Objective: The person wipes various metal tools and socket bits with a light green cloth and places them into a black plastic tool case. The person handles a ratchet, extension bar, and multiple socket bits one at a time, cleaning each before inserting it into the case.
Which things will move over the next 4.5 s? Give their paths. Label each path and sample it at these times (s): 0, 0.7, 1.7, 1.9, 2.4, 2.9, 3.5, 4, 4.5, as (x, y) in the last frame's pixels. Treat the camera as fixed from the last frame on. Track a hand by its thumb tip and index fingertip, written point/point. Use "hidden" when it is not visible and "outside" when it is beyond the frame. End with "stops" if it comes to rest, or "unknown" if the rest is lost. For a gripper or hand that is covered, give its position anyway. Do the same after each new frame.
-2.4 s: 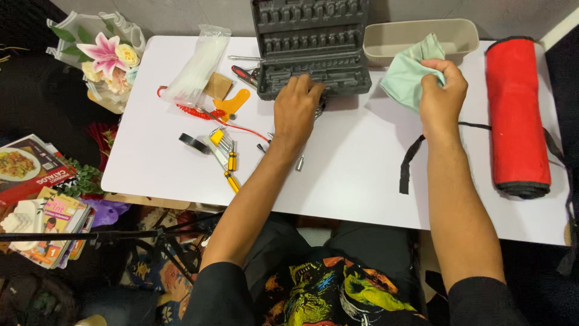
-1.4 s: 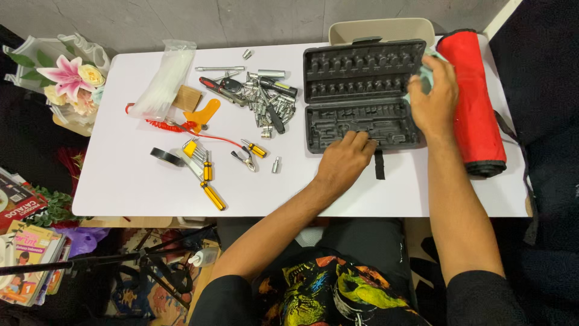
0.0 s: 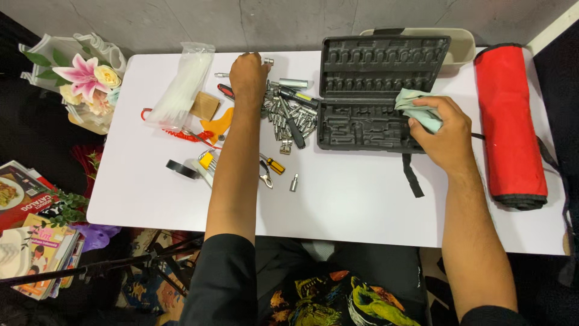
light green cloth: (416, 107) (430, 103) (379, 102) (366, 109) (368, 124) (368, 127) (369, 125) (369, 129) (369, 117)
small chrome socket: (269, 62) hidden (343, 113) (348, 117) (355, 124) (351, 124) (356, 123) (352, 119) hidden
left hand: (268, 66)/(257, 65) (306, 79)/(305, 86) (346, 123)/(344, 104) (347, 124)/(346, 110) (355, 132)/(352, 123) (354, 133)/(348, 121) (359, 133)/(358, 116) (355, 128)/(355, 110) (285, 113)/(282, 99)
right hand: (411, 122)/(416, 103) (432, 109)/(433, 95) (378, 107)/(390, 85) (358, 118)/(365, 102) (361, 123)/(360, 113) (365, 121)/(363, 112) (365, 118)/(365, 107) (364, 119)/(361, 108) (377, 108)/(378, 94)

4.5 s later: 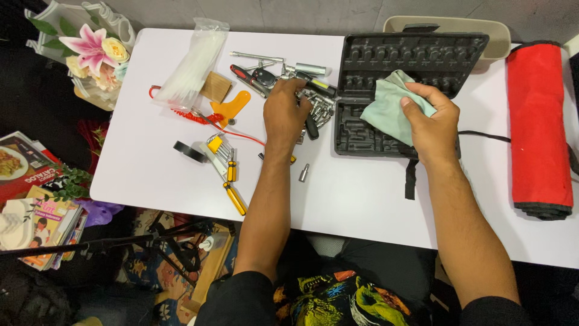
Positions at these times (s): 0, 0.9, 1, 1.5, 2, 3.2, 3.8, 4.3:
light green cloth: (393, 108) (394, 107) (394, 107) (413, 87) (407, 99) (420, 91) (396, 91) (403, 89)
ratchet with red and black handle: (251, 80) (256, 72) (263, 74) (370, 74) (396, 86) (392, 72) (380, 64) (402, 71)
left hand: (305, 98)/(303, 82) (276, 94)/(258, 72) (273, 93)/(255, 71) (347, 99)/(354, 78) (384, 118)/(386, 98) (383, 116)/(373, 81) (370, 102)/(364, 80) (390, 121)/(385, 94)
right hand: (403, 99)/(405, 84) (396, 102)/(398, 88) (398, 102)/(399, 89) (411, 95)/(417, 76) (398, 113)/(394, 95) (409, 103)/(417, 87) (396, 105)/(406, 87) (400, 104)/(410, 80)

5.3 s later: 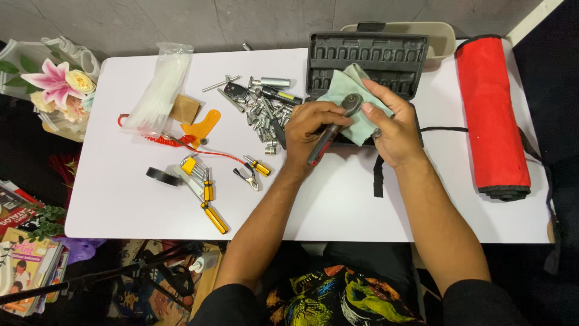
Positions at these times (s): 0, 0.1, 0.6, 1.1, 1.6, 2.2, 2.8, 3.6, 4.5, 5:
light green cloth: (355, 100) (361, 91) (422, 88) (427, 83) (440, 90) stops
ratchet with red and black handle: (332, 129) (326, 123) (333, 131) (330, 124) (333, 120) (415, 99) (372, 120) stops
left hand: (341, 126)/(342, 119) (341, 119)/(337, 111) (340, 131)/(344, 123) (333, 130)/(339, 123) (335, 134)/(332, 120) (324, 131)/(332, 112) (327, 133)/(329, 115) (329, 139)/(349, 124) (259, 96)/(259, 86) (271, 87)/(277, 78)
right hand: (368, 104)/(363, 82) (382, 96)/(379, 72) (443, 82)/(447, 63) (432, 91)/(440, 75) (340, 114)/(340, 119) (405, 97)/(409, 80) (361, 125)/(358, 114) (377, 121)/(375, 112) (328, 125)/(328, 113) (351, 108)/(350, 98)

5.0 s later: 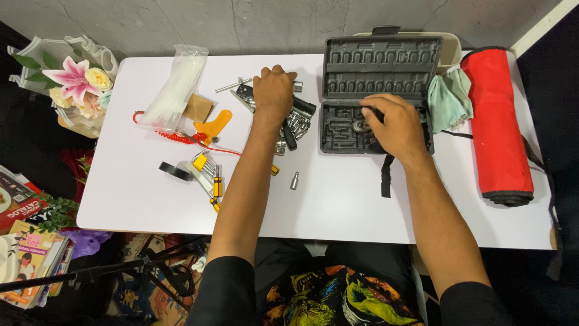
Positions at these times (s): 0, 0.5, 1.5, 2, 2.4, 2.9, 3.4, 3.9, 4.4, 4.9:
light green cloth: (450, 100) (450, 100) (450, 100) (450, 100) (450, 100) (450, 100) (450, 100) (450, 100) (447, 90) (396, 122)
black-handled socket driver: (287, 129) (287, 129) (287, 129) (287, 129) (287, 129) (287, 129) (288, 129) (312, 108) (350, 113) (378, 92)
left hand: (285, 89)/(291, 81) (286, 84)/(287, 72) (260, 68)/(261, 55) (271, 75)/(268, 65) (282, 94)/(279, 85) (293, 117)/(269, 95) (284, 112)/(268, 91) (309, 90)/(302, 72) (343, 121)/(351, 101) (375, 100)/(372, 76)
right hand: (364, 110)/(363, 102) (404, 101)/(405, 87) (386, 108)/(385, 97) (382, 109)/(380, 97) (383, 99)/(382, 86) (381, 104)/(379, 91) (415, 106)/(418, 90) (467, 107)/(472, 94) (441, 91)/(447, 79) (393, 110)/(388, 79)

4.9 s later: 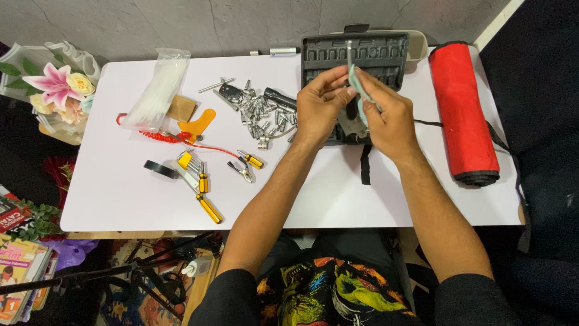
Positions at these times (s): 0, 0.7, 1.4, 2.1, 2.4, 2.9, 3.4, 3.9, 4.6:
light green cloth: (360, 95) (352, 115) (391, 97) (353, 85) (357, 71) (353, 82) (365, 68) (372, 72) (370, 71)
black-handled socket driver: (351, 81) (331, 90) (314, 87) (342, 76) (346, 71) (347, 69) (358, 83) (357, 86) (352, 91)
left hand: (350, 92)/(346, 69) (337, 88)/(332, 86) (312, 86)/(320, 74) (337, 95)/(334, 73) (348, 104)/(342, 70) (350, 108)/(344, 78) (354, 113)/(347, 79) (337, 97)/(342, 87) (341, 100)/(343, 91)
right hand: (366, 99)/(359, 70) (350, 110)/(349, 88) (413, 83)/(402, 78) (354, 110)/(350, 92) (361, 97)/(357, 81) (355, 101)/(353, 93) (368, 89)/(365, 69) (377, 90)/(372, 68) (366, 92)/(361, 79)

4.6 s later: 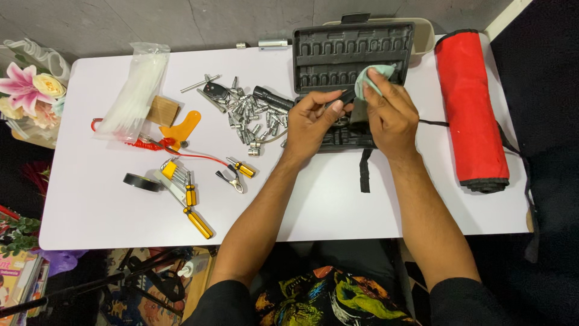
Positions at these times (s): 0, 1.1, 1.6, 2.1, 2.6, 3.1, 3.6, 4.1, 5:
light green cloth: (371, 85) (432, 81) (432, 81) (432, 81) (432, 81) (412, 86) (406, 86) stops
black-handled socket driver: (351, 94) (365, 89) (372, 120) (369, 132) (364, 130) stops
left hand: (339, 107)/(341, 96) (349, 114)/(345, 109) (338, 119)/(338, 106) (342, 138)/(345, 131) (322, 112)/(320, 107) (244, 104)/(245, 88) (261, 104)/(261, 89) (265, 104)/(264, 90) (271, 112)/(265, 111)
right hand: (367, 97)/(360, 85) (357, 105)/(358, 94) (380, 122)/(376, 111) (374, 135)/(369, 125) (404, 98)/(407, 84) (412, 102)/(426, 79) (419, 100)/(423, 81) (409, 97)/(414, 80) (414, 96)/(415, 83)

